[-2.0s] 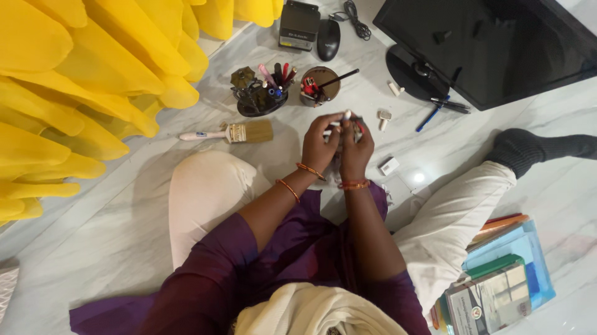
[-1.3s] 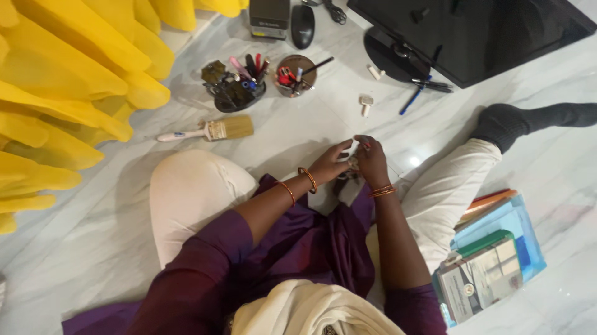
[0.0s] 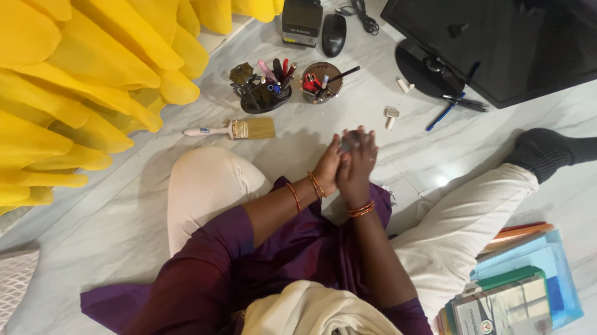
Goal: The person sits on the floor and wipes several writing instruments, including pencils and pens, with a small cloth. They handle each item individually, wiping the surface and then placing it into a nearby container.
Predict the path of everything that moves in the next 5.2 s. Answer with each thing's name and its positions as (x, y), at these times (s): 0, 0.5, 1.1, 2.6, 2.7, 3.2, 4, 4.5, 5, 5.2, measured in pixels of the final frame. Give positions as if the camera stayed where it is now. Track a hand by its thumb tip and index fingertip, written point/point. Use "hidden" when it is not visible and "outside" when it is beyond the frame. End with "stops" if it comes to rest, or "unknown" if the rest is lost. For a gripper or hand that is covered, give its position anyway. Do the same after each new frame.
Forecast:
small patterned cloth: (350, 142) (348, 138) (383, 134) (364, 148) (364, 148) (351, 133) (339, 76) (343, 79) (399, 147) (389, 163)
white eraser in a sleeve: hidden hidden (359, 149) (352, 139) (353, 139) (344, 131) (332, 78) (326, 92) stops
left hand: (336, 135)/(362, 141) (340, 139)/(356, 140) (347, 142)/(358, 139) (348, 136)/(360, 127) (351, 139)/(360, 131) (345, 134)/(354, 132) (345, 99)/(347, 85) (342, 103)/(350, 86) (399, 150)/(401, 143) (391, 133)/(385, 119)
right hand: (347, 151)/(348, 131) (348, 147)/(347, 130) (394, 143)/(379, 132) (362, 142)/(367, 137) (362, 143)/(367, 136) (351, 148)/(355, 129) (341, 82)/(345, 74) (346, 79)/(346, 74) (402, 138)/(404, 131) (402, 125)/(407, 105)

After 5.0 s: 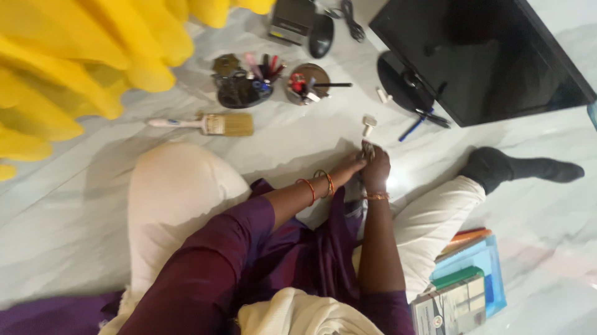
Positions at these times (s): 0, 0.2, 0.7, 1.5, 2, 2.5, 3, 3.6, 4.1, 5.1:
small patterned cloth: (366, 158) (356, 172) (338, 185) (338, 178) (331, 168) (329, 160) (324, 160) (343, 146) (336, 95) (283, 88)
short white chalk-like stub: (367, 131) (364, 134) hidden hidden hidden hidden hidden (315, 151) (305, 122) hidden
left hand: (366, 161)/(366, 154) (359, 144)/(353, 130) (341, 144)/(339, 141) (323, 161)/(329, 173) (321, 164)/(327, 168) (322, 160)/(329, 156) (322, 160)/(324, 158) (329, 149)/(328, 140) (322, 126)/(321, 100) (279, 99)/(259, 72)
right hand: (369, 150)/(371, 143) (370, 137)/(376, 119) (336, 147)/(343, 135) (350, 162)/(346, 159) (334, 160)/(334, 154) (334, 161)/(330, 150) (332, 171)/(332, 145) (337, 145)/(348, 143) (329, 95)/(339, 92) (278, 82)/(280, 77)

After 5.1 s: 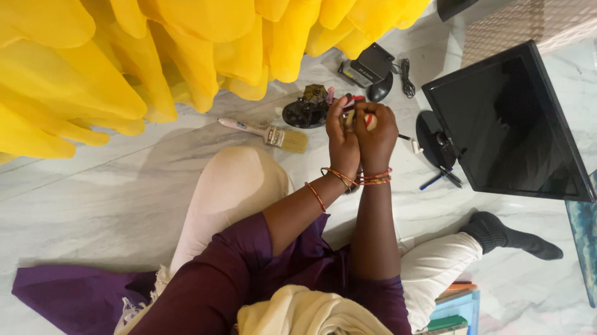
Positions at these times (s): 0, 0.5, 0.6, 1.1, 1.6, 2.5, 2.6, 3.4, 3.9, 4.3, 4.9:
small patterned cloth: (362, 117) (379, 150) (383, 163) (361, 192) (342, 219) (387, 209) (392, 196) (369, 195) (364, 204) (356, 208) (372, 222)
cream chalk-like stick: (415, 146) (415, 146) (415, 146) (415, 146) (415, 146) (415, 146) (415, 146) (357, 197) (358, 203) (359, 209) (372, 196)
left hand: (351, 125)/(344, 98) (383, 154)/(381, 140) (386, 165)/(389, 151) (383, 185)/(388, 174) (377, 180)/(370, 152) (363, 173)/(367, 166) (369, 173)/(372, 165) (364, 185)/(367, 190) (357, 194)/(357, 205) (362, 193)/(358, 206) (380, 199)/(372, 203)
right hand: (360, 111)/(362, 108) (403, 148)/(383, 148) (397, 164)/(387, 159) (388, 166)/(387, 171) (380, 158)/(377, 162) (410, 181)/(413, 173) (413, 167)/(424, 152) (369, 198)/(379, 185) (375, 195)/(370, 185) (375, 190)/(366, 188) (388, 195)/(383, 190)

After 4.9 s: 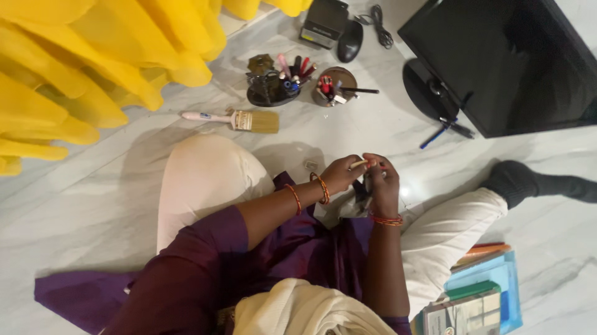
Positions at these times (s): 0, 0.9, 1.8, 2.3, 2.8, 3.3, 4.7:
small patterned cloth: (361, 191) (327, 114) (327, 117) (324, 118) (350, 112) (342, 112) (352, 166)
cream chalk-like stick: (357, 164) (308, 95) (295, 77) (299, 77) (311, 76) (311, 71) (301, 81)
left hand: (368, 166)/(362, 171) (326, 109)/(324, 93) (321, 103)/(318, 96) (314, 107)/(318, 96) (316, 105)/(317, 96) (319, 107)/(318, 96) (345, 162)/(345, 165)
right hand: (373, 160)/(367, 155) (322, 95)/(318, 86) (318, 99)/(315, 88) (305, 76)/(306, 64) (316, 77)/(317, 68) (304, 75)/(308, 65) (360, 175)/(357, 158)

